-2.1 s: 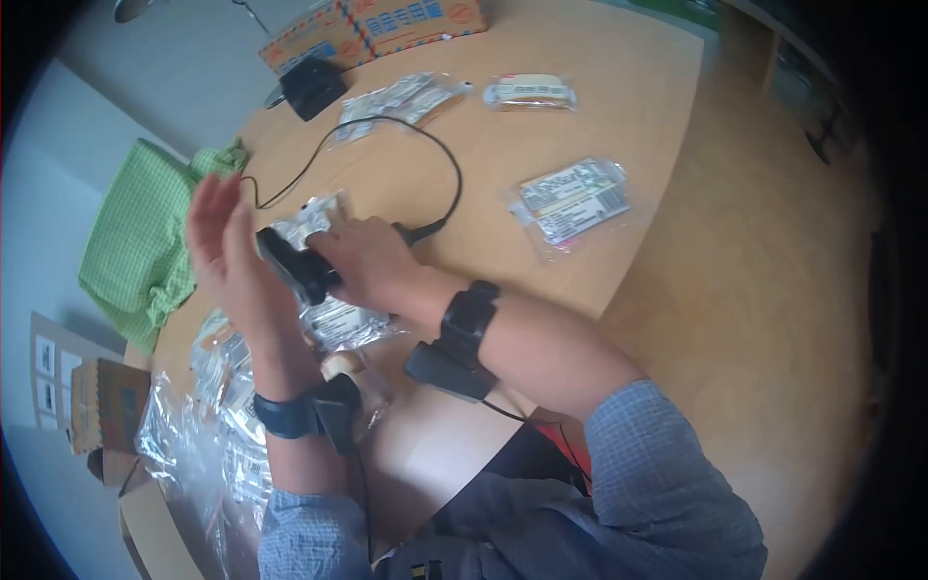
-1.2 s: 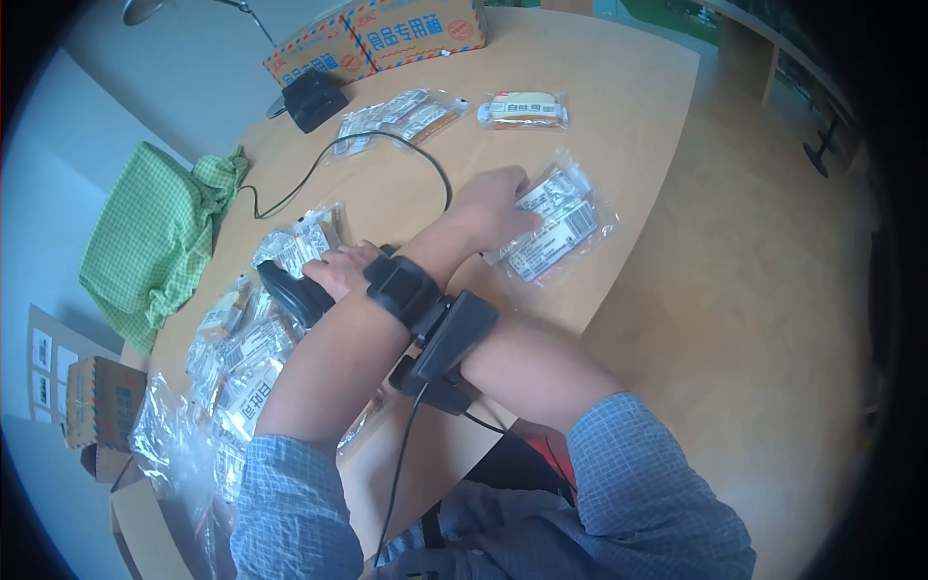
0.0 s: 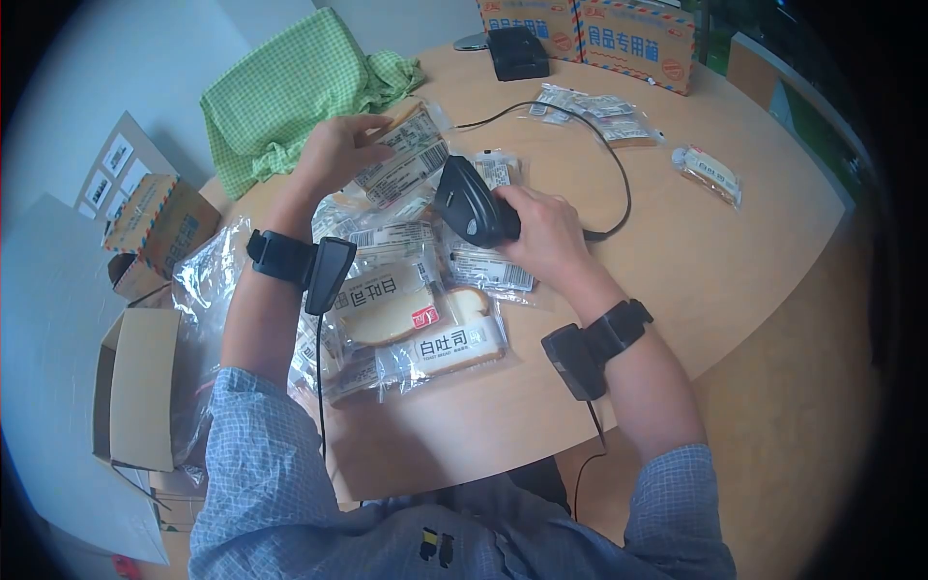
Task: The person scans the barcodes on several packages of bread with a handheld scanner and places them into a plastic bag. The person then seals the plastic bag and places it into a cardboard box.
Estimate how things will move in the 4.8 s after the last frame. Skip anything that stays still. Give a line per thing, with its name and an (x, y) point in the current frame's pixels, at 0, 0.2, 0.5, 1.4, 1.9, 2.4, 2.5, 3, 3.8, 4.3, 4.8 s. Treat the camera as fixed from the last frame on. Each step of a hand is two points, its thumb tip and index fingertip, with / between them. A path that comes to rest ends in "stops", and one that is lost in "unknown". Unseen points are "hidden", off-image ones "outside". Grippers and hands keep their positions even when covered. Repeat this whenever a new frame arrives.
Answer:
black handheld barcode scanner: (476, 204) (483, 193) (494, 190) (495, 228) (461, 236) (462, 187) (466, 184) (471, 206) (477, 237) (472, 216) (472, 202)
wrapped bread slice: (403, 152) (409, 159) (415, 222) hidden hidden hidden hidden hidden hidden (411, 250) (411, 250)
wrapped bread slice: (708, 174) (708, 174) (708, 174) (708, 174) (708, 174) (708, 174) (708, 174) (708, 174) (702, 93) (414, 156) (395, 161)
wrapped bread slice: (558, 104) (558, 104) (558, 104) (555, 105) (585, 137) (599, 180) stops
wrapped bread slice: (626, 128) (626, 128) (626, 128) (626, 128) (626, 128) (649, 158) (652, 161) (683, 214) stops
left hand: (386, 153)/(384, 123) (391, 158)/(389, 130) (369, 208)/(382, 182) (569, 142)/(560, 126) (618, 182)/(611, 165) (636, 153)/(625, 126) (640, 163)/(628, 138) (709, 196)/(697, 173) (674, 69)/(671, 82) (359, 145)/(376, 153) (338, 149)/(356, 153)
right hand: (498, 235)/(496, 199) (503, 229)/(507, 192) (516, 226)/(518, 189) (509, 236)/(512, 229) (489, 253)/(487, 230) (502, 209)/(490, 201) (497, 202)/(485, 191) (498, 236)/(495, 218) (489, 242)/(486, 218) (499, 244)/(489, 206) (495, 234)/(490, 186)

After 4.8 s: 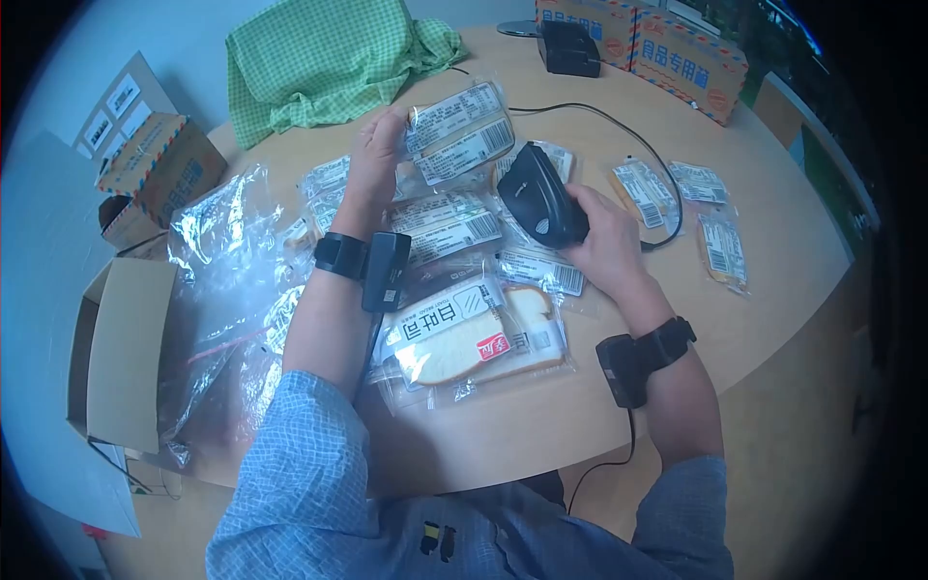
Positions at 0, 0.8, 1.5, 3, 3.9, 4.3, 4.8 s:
black handheld barcode scanner: (542, 197) (552, 188) hidden (536, 194) (557, 180) (545, 180) (530, 180)
wrapped bread slice: (460, 133) (484, 184) hidden (480, 202) stops
wrapped bread slice: (644, 191) (644, 191) (638, 196) (477, 93) (477, 160) hidden hidden
left hand: (401, 108)/(418, 116) (480, 162)/(480, 168) (639, 196)/(639, 165) (462, 93)/(455, 87) (469, 134)/(454, 120) (699, 226)/(700, 200) (717, 264)/(714, 213)
right hand: (559, 237)/(565, 185) (563, 225)/(577, 190) (557, 229)/(564, 212) (552, 232)/(562, 189) (569, 219)/(584, 176) (560, 220)/(571, 186) (553, 248)/(567, 212)

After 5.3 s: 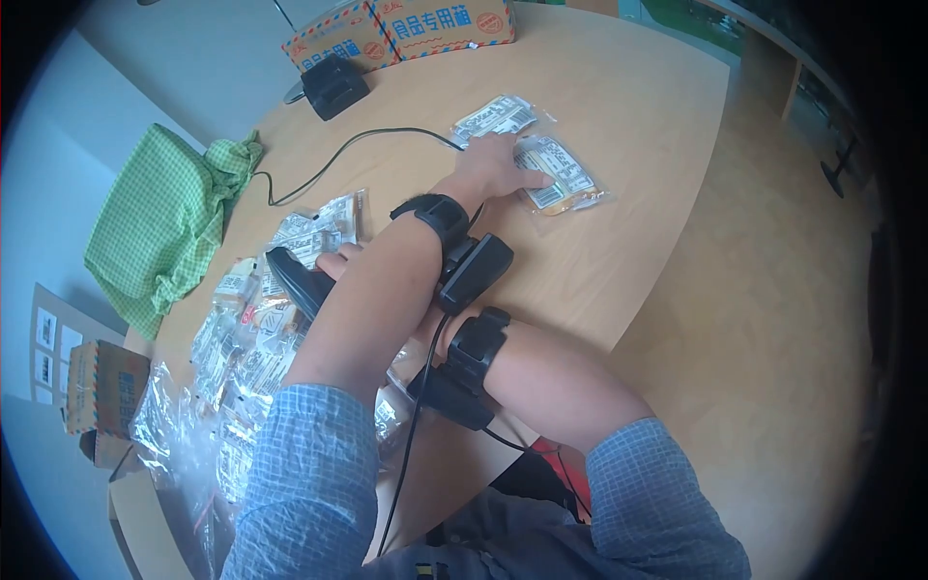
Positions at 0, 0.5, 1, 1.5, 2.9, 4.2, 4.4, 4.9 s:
wrapped bread slice: (557, 175) (570, 187) (577, 200) (564, 181) (236, 240) (241, 247) stops
left hand: (551, 186)/(513, 145) (544, 182)/(518, 171) (537, 176)/(520, 175) (519, 148)/(513, 152) (215, 274)/(218, 259) stops
right hand: (330, 311)/(322, 269) (334, 316)/(322, 274) (338, 317)/(326, 271) (331, 309)/(319, 267) (333, 310)/(314, 276) (344, 296)/(326, 258) (341, 297)/(326, 259) (334, 301)/(324, 263)

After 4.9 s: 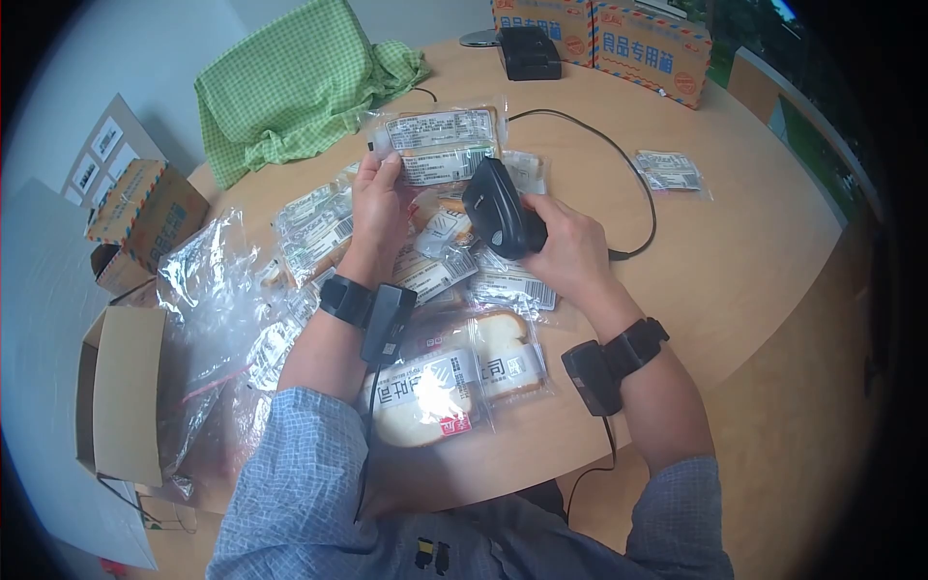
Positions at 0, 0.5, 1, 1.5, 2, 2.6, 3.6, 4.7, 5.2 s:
black handheld barcode scanner: (502, 210) (498, 215) (495, 217) (494, 220) (494, 221) (492, 221) (494, 217) (496, 246) (482, 203)
wrapped bread slice: (442, 146) (444, 146) (447, 150) (454, 154) (460, 156) (451, 156) (413, 164) hidden hidden
left hand: (396, 152)/(405, 139) (396, 152)/(406, 141) (397, 153)/(408, 141) (403, 155)/(413, 147) (412, 158)/(421, 152) (401, 156)/(410, 148) (370, 154)/(368, 159) (679, 198)/(670, 170) (671, 180)/(661, 167)
right hand: (512, 243)/(523, 204) (514, 250)/(519, 207) (510, 252)/(517, 211) (508, 252)/(517, 215) (513, 252)/(517, 215) (508, 252)/(514, 214) (512, 247)/(520, 212) (501, 256)/(508, 225) (519, 249)/(530, 224)

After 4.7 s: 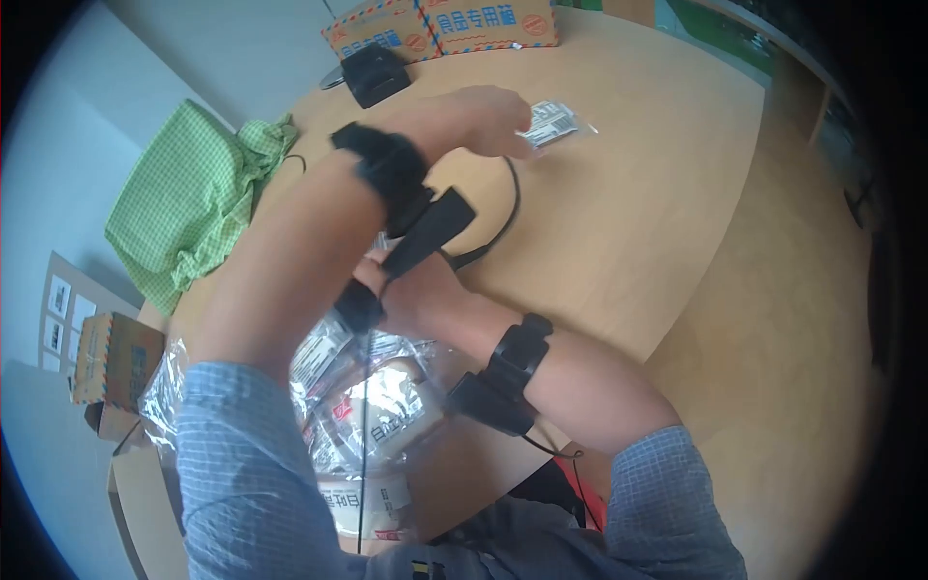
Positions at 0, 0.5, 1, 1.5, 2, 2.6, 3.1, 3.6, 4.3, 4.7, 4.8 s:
black handheld barcode scanner: (360, 302) (347, 265) (354, 297) (324, 303) (307, 355) (305, 356) (332, 267) (335, 269) (337, 275) stops
wrapped bread slice: (548, 123) (542, 115) (388, 40) (255, 299) (263, 304) (270, 298) (291, 302) (289, 292) stops
wrapped white toast slice with red logo: (365, 507) (365, 507) (365, 507) (365, 507) (365, 507) (365, 507) (365, 507) (386, 510) (394, 466) stops
wrapped white toast slice with red logo: (384, 410) (384, 410) (384, 410) (384, 410) (384, 410) (384, 410) (384, 410) (384, 410) (374, 384) stops
left hand: (530, 158)/(516, 131) (540, 134)/(527, 125) (347, 44)/(344, 38) (251, 337)/(253, 325) (254, 344)/(254, 332) (256, 346)/(256, 337) (290, 354)/(292, 330) (393, 545)/(410, 487) (406, 461)/(396, 414) (400, 455)/(397, 416) (400, 455)/(397, 416)
right hand: (368, 308)/(362, 278) (376, 297)/(377, 270) (380, 307)/(359, 278) (370, 317)/(354, 276) (362, 356)/(330, 317) (358, 355)/(342, 325) (374, 284)/(363, 242) (375, 286)/(366, 245) unknown

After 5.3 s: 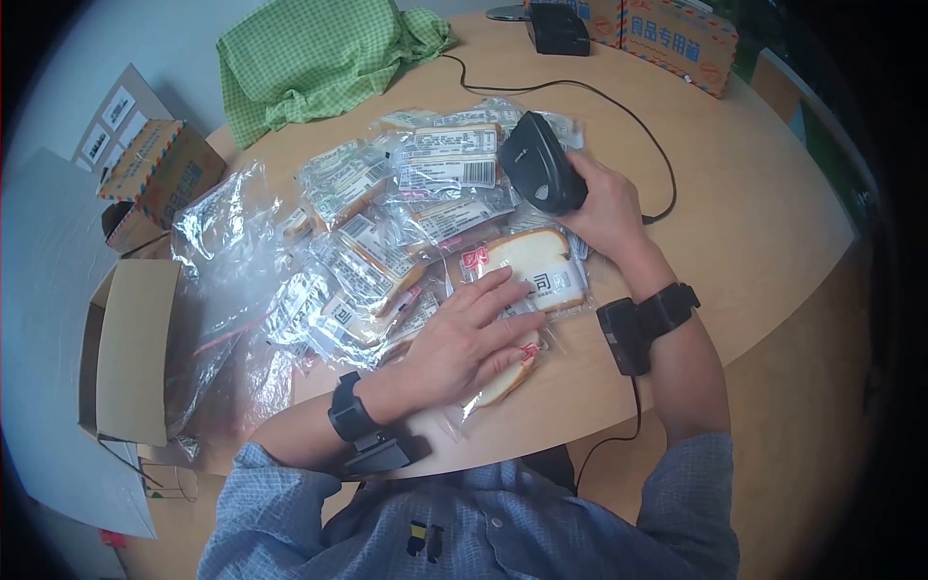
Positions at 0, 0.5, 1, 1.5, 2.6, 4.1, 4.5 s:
black handheld barcode scanner: (541, 164) (544, 166) (636, 205) (685, 230) (688, 249) stops
wrapped white toast slice with red logo: (493, 368) (501, 371) (496, 377) (497, 378) (467, 381) (497, 307) (497, 307)
wrapped white toast slice with red logo: (523, 271) (523, 273) (527, 275) (523, 276) (495, 292) (518, 249) (518, 249)
pile of wrapped bread slices: (407, 232) (407, 232) (407, 232) (407, 232) (413, 230) (422, 208) (427, 211)
clear plastic zip bag: (229, 283) (229, 283) (229, 283) (229, 283) (229, 283) (230, 300) (235, 313)
left hand: (519, 354)/(537, 319) (528, 352)/(540, 318) (531, 357)/(539, 320) (528, 354)/(535, 318) (383, 324)/(358, 256) (265, 342)/(246, 294) (280, 345)/(270, 313)
right hand: (552, 202)/(560, 161) (553, 205)/(558, 163) (654, 230)/(651, 199) (719, 243)/(696, 210) (480, 374)/(466, 309) (360, 349)/(330, 308) (348, 351)/(328, 305)

